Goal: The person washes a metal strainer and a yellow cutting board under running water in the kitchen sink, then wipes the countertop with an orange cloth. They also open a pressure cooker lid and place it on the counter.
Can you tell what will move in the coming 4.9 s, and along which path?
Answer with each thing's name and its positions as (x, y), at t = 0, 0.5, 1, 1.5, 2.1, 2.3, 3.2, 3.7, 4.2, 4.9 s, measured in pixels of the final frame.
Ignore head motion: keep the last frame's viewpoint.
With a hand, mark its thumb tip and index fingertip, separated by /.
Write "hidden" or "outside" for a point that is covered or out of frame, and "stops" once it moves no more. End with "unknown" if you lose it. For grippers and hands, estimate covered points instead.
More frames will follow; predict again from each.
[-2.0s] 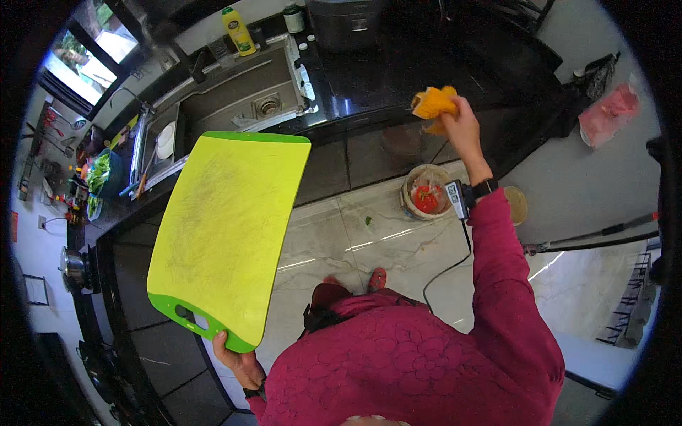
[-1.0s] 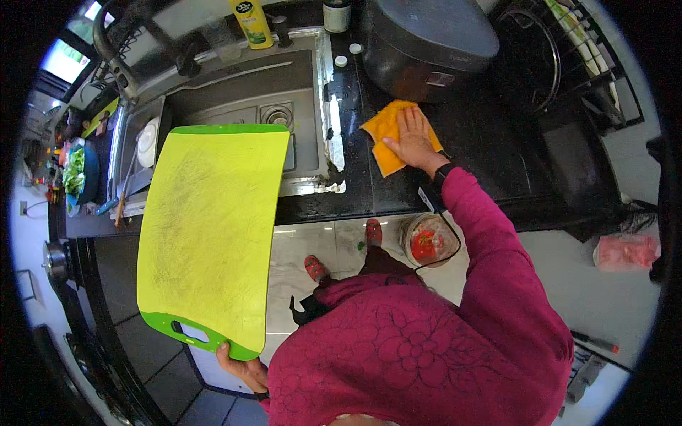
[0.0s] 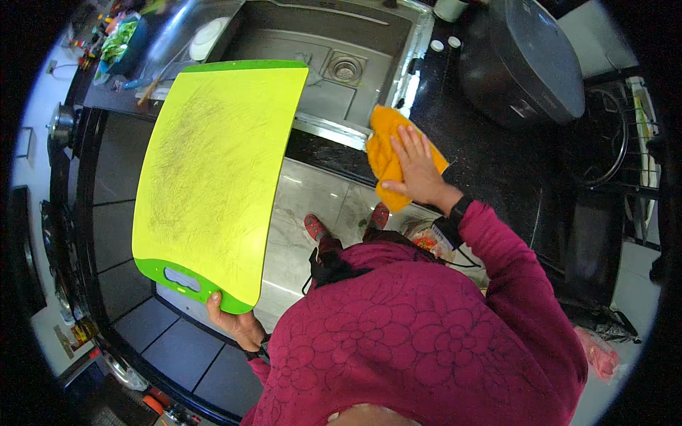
yellow-green cutting board: (216, 181) (178, 216) (163, 218) (251, 173) (356, 177) (358, 171) (372, 158) (228, 167) (198, 104) (219, 67)
orange cloth: (399, 155) (277, 125) (243, 130) (468, 208) (535, 152) (538, 136) (525, 221) (450, 224) (401, 192) (328, 149)
left hand: (215, 295)/(210, 272) (188, 313)/(182, 293) (171, 314)/(171, 297) (191, 273)/(191, 243) (277, 258)/(276, 228) (278, 248)/(280, 223) (305, 200)/(312, 180) (182, 218)/(193, 190) (158, 160)/(167, 140) (194, 92)/(206, 81)
right hand: (384, 181)/(394, 135) (268, 156)/(272, 111) (249, 143)/(235, 125) (453, 208)/(476, 191) (513, 145)/(530, 142) (518, 128)/(534, 126) (528, 217)/(538, 209) (476, 202)/(500, 190) outside outside

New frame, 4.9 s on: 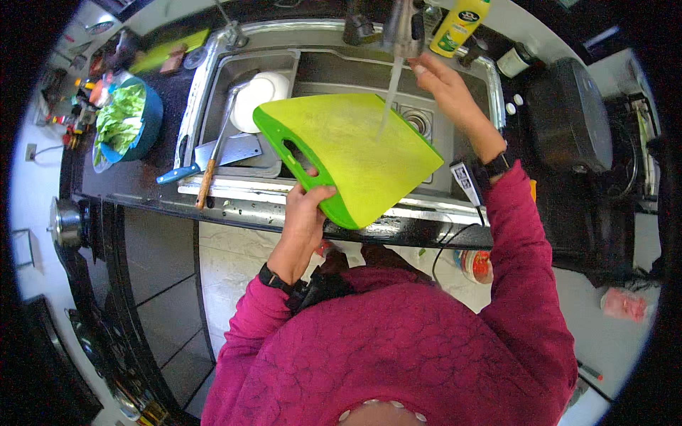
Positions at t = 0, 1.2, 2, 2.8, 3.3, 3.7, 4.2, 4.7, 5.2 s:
yellow-green cutting board: (348, 152) (352, 150) (378, 171) (388, 195) (344, 163) (292, 178) (316, 222) (306, 256) (403, 277)
orange cloth: (533, 191) (533, 191) (533, 191) (533, 191) (533, 191) (533, 191) (533, 191) (533, 191) (522, 207)
metal kitchen faucet: (403, 29) (406, 43) (406, 43) (406, 43) (406, 43) (390, 37) (381, 38) (383, 21) (383, 21)
left hand: (330, 189)/(324, 167) (322, 202)/(316, 176) (364, 214)/(360, 187) (342, 234)/(343, 202) (301, 218)/(299, 183) (234, 280)/(220, 235) (243, 321)/(223, 276) (223, 312)/(216, 263) (295, 350)/(285, 296)
right hand: (412, 72)/(410, 55) (406, 149)/(415, 133) (359, 134)/(375, 112) (402, 143)/(418, 129) (387, 173)/(379, 135) (405, 52)/(404, 56) (392, 43)/(394, 41) (458, 173)/(462, 151) (502, 212)/(511, 198)

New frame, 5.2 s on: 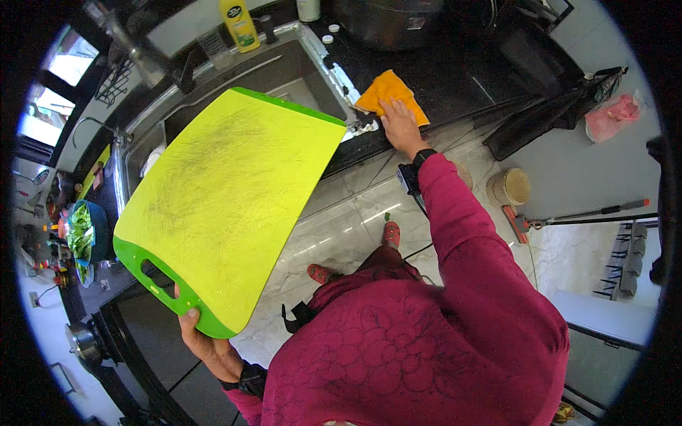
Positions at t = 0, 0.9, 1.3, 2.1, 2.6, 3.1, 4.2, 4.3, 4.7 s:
yellow-green cutting board: (229, 204) (357, 139) (359, 124) (376, 87) stops
orange cloth: (390, 98) (492, 88) (479, 69) (241, 143) (241, 143) hidden hidden hidden hidden
left hand: (192, 310)/(184, 275) (352, 222)/(335, 207) (342, 195)/(330, 193) (217, 379)/(216, 375) (206, 397)/(207, 394) (234, 421)/(232, 420) outside outside outside
right hand: (383, 118)/(383, 102) (492, 91)/(494, 84) (490, 60)/(488, 54) (188, 160)/(172, 154) (132, 303)/(129, 301) (168, 318)/(166, 315) (158, 369)/(160, 372) (163, 374)/(165, 376) (196, 405)/(199, 407)

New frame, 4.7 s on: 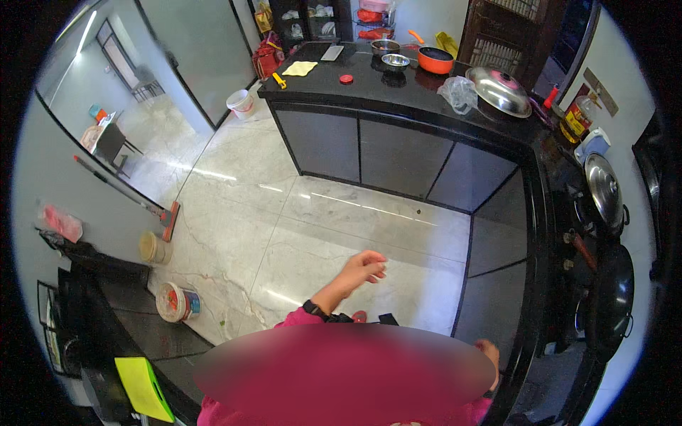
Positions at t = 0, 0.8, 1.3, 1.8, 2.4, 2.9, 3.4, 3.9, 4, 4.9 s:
red jar cap: (346, 79) (346, 79) (341, 76) (354, 76) (369, 76) stops
yellow peeler: (279, 80) (279, 80) (279, 80) (275, 81) (266, 81) (305, 64) (351, 78) (364, 65) stops
pale yellow square cloth mat: (299, 68) (299, 68) (299, 68) (299, 68) (301, 77) (319, 75) stops
left hand: (381, 264)/(383, 261) (288, 165)/(288, 165) (265, 117)/(265, 117) (272, 90)/(277, 85) (259, 92)/(261, 88) (304, 66)/(307, 69) (347, 72)/(349, 78) (416, 103)/(421, 106) (448, 127)/(451, 131) (521, 260)/(516, 250)
right hand: (473, 350)/(477, 343) (405, 169)/(404, 165) (348, 92)/(346, 79) (364, 84)/(366, 75) (286, 86)/(286, 81) (307, 88)/(307, 82) (373, 119)/(376, 111) (425, 209)/(425, 210) (427, 224)/(427, 225) (406, 338)/(404, 339)

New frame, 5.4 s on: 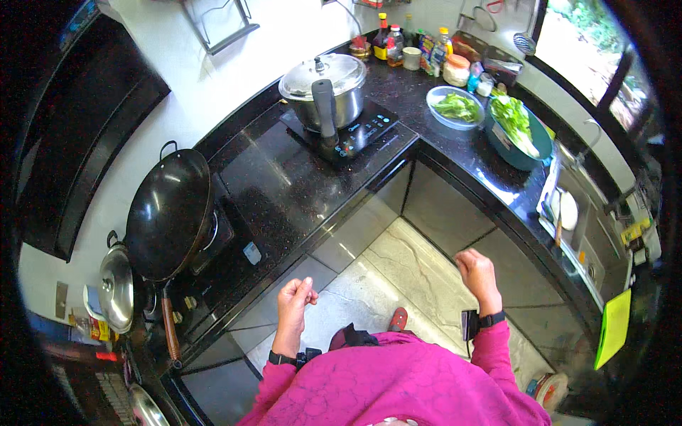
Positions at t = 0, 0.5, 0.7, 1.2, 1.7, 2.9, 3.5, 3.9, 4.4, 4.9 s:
steel pressure cooker pot: (326, 102) (326, 102) (326, 102) (332, 82) (336, 89) (339, 351) outside outside hidden outside
pressure cooker lid with black handle: (323, 78) (323, 78) (323, 78) (329, 63) (329, 78) (334, 368) outside hidden hidden hidden
left hand: (307, 280)/(304, 295) (304, 195)/(303, 194) (319, 158)/(313, 156) (347, 135)/(332, 136) (356, 130)/(334, 130) (447, 421)/(409, 419) outside unknown
right hand: (459, 261)/(459, 259) (426, 103)/(422, 92) (399, 62)/(395, 54) (345, 46)/(342, 59) (334, 56)/(328, 62) (243, 267)/(248, 276) outside outside outside outside

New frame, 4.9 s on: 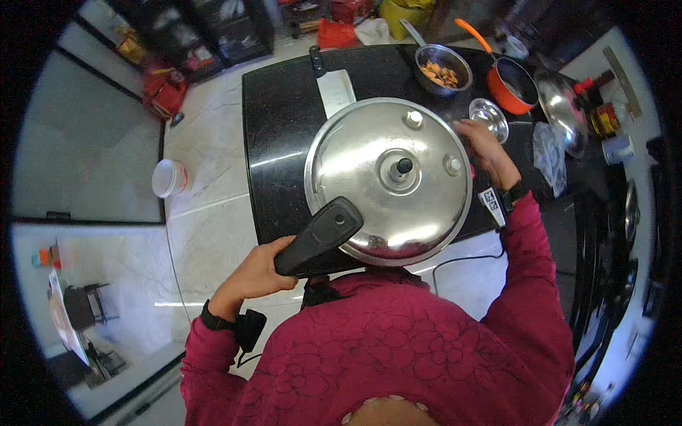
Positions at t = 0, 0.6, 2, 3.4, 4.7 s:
steel pressure cooker pot: (388, 190) (373, 194) (373, 191) (398, 175) (398, 175)
pressure cooker lid with black handle: (389, 180) (382, 179) (395, 179) (517, 242) (495, 190)
left hand: (293, 280)/(301, 244) (249, 258)/(259, 234) (312, 276)/(312, 267) (197, 208)/(201, 204) (195, 227)/(198, 224)
right hand: (454, 123)/(451, 129) (416, 166)/(416, 148) (337, 293)/(351, 294) (464, 304)/(464, 309) (442, 227)/(456, 236)

